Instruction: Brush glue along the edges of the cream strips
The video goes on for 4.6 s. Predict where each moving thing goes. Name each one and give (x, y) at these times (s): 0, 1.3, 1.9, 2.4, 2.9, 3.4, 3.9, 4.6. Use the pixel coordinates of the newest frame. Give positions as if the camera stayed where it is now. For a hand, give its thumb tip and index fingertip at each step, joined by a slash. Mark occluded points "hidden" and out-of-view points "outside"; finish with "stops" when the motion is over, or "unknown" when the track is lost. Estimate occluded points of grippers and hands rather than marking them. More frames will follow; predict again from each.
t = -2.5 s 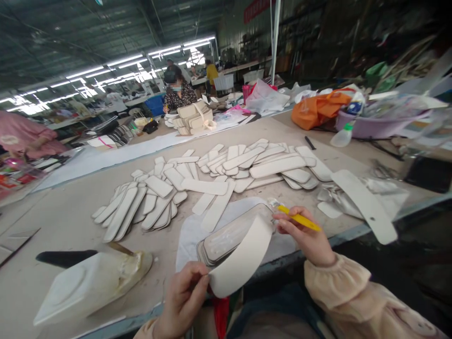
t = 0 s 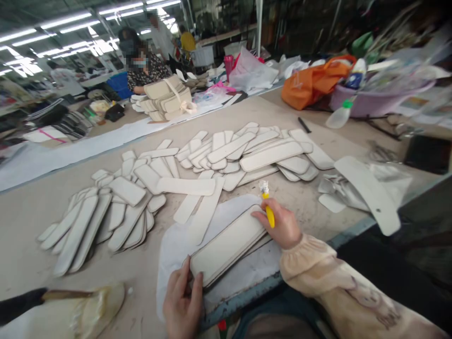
yellow glue brush: (268, 205) (270, 206) (239, 245) (273, 210) (284, 218) (320, 251) (334, 249) (333, 243)
thin cream strip: (227, 246) (229, 245) (228, 247) (231, 245) (234, 272) (272, 279) (278, 268) (266, 251)
dark-edged cream panel: hidden hidden hidden hidden (229, 254) (246, 242) (249, 236) (237, 225)
left hand: (200, 276)/(191, 257) (202, 277)/(189, 258) (204, 276)/(190, 258) (200, 275)/(188, 264) (163, 295)/(163, 285) (200, 241)/(192, 221) (218, 225)/(213, 216) (202, 221)/(213, 210)
right hand: (255, 213)/(262, 210) (258, 212)/(264, 207) (239, 258)/(241, 253) (263, 218)/(266, 210) (271, 237)/(277, 224) (302, 267)/(311, 256) (312, 262)/(319, 250) (315, 257)/(325, 248)

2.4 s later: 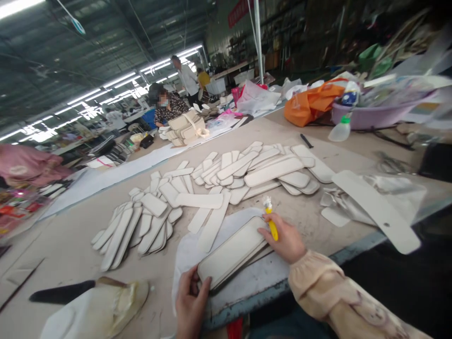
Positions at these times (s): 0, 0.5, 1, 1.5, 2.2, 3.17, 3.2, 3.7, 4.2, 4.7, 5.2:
yellow glue brush: (271, 220) (274, 226) (296, 251) (310, 251) (312, 246) (340, 234) (339, 232) (352, 220) (307, 225) (278, 228) (269, 242)
thin cream strip: (234, 251) (230, 268) (252, 268) (260, 263) (253, 250) (267, 228) (266, 227) (237, 160) hidden hidden hidden
dark-edged cream panel: hidden (234, 255) (243, 241) (246, 239) (237, 230) (242, 220) (241, 219) (227, 165) (236, 160) stops
left hand: (208, 276)/(198, 267) (177, 275)/(177, 272) (198, 232)/(196, 222) (213, 225)/(212, 220) (204, 224)/(213, 216) (246, 218)/(242, 206) (248, 217)/(244, 206) (232, 152)/(233, 153) (215, 199)/(213, 197) (213, 299)/(197, 266) (199, 301)/(188, 276)
right hand: (262, 228)/(266, 221) (264, 242)/(270, 231) (281, 264)/(290, 256) (290, 260)/(299, 252) (295, 257)/(307, 252) (323, 237)/(333, 243) (323, 235)/(332, 240) (337, 226)/(343, 223) unknown

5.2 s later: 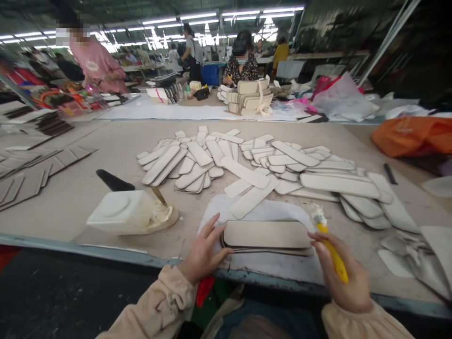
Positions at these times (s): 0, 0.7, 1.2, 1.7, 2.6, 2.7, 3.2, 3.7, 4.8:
yellow glue brush: (330, 245) (296, 235) (267, 264) (294, 241) (288, 240) (263, 237) (307, 245) (359, 258) (268, 261)
left hand: (230, 251)/(228, 227) (223, 247)/(232, 244) stops
right hand: (317, 248)/(315, 236) (295, 228)/(288, 233) (265, 260)/(265, 268) (295, 232)/(286, 239) (289, 233)/(281, 240) (265, 230)/(258, 237) (302, 236)/(294, 242) (347, 248)/(339, 255) (264, 256)/(259, 262)

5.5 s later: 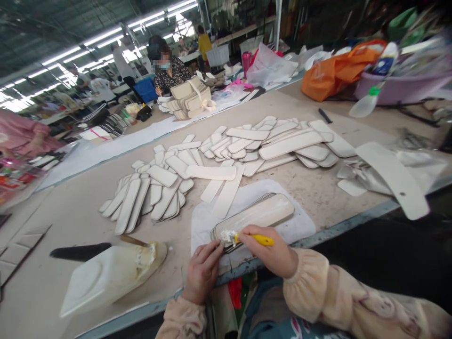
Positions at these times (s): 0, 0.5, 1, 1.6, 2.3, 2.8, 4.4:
yellow glue brush: (247, 238) (322, 203) (300, 227) (372, 193) (357, 195) (335, 202) (372, 221)
thin cream strip: hidden hidden (216, 189) (216, 189) (211, 189) (213, 187) (310, 253)
left hand: (216, 255)/(224, 246) (217, 254)/(224, 246) (217, 256)/(227, 248) (224, 182)/(219, 183) (221, 174)/(219, 171) (223, 172)/(222, 169) (243, 261)/(225, 213)
right hand: (241, 236)/(241, 246) (315, 195)/(309, 203) (289, 226)/(283, 228) (364, 188)/(350, 191) (345, 194)/(334, 191) (323, 205)/(319, 197) (354, 230)/(374, 223)

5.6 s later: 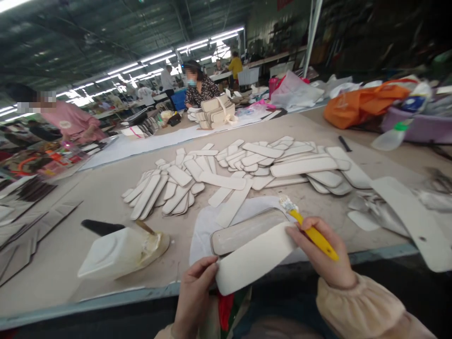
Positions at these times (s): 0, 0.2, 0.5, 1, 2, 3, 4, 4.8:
yellow glue brush: (309, 230) (305, 220) (292, 214) (289, 214) (292, 210) (303, 217) (346, 240) (370, 242)
thin cream strip: (256, 258) (254, 245) (250, 231) (250, 230) (249, 230) (254, 231) (290, 225) (315, 233)
dark-edged cream panel: (247, 230) (247, 230) hidden hidden hidden hidden (276, 221) (296, 229)
left hand: (218, 264)/(217, 260) (218, 253)/(213, 244) (218, 235)/(213, 227) (217, 233)/(212, 224) (221, 242)/(214, 235) (220, 238)/(211, 235) (243, 187)/(246, 185) (268, 188)/(272, 187)
right hand: (293, 231)/(306, 231) (290, 223)/(297, 221) (282, 216)/(286, 215) (280, 217)/(284, 215) (282, 217)/(283, 214) (291, 224)/(296, 220) (326, 243)/(340, 244) (349, 242)/(356, 245)

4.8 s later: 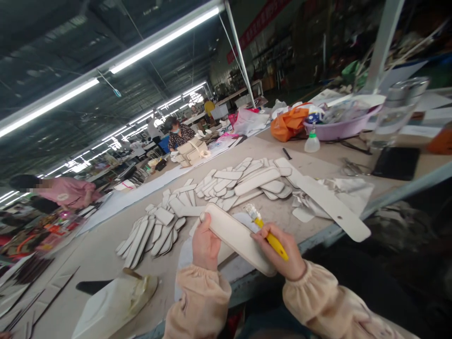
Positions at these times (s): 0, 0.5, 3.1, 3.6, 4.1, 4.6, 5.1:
yellow glue brush: (268, 234) (270, 234) (128, 284) (133, 283) (140, 255) (221, 229) (205, 252)
left hand: (209, 213)/(211, 211) (222, 213)/(225, 211) unknown
right hand: (256, 238)/(263, 239) (261, 237)/(268, 241) (121, 292)/(126, 294) (135, 285)/(129, 294) (139, 254)/(141, 255) (222, 221)/(221, 226) (200, 247)/(205, 253)

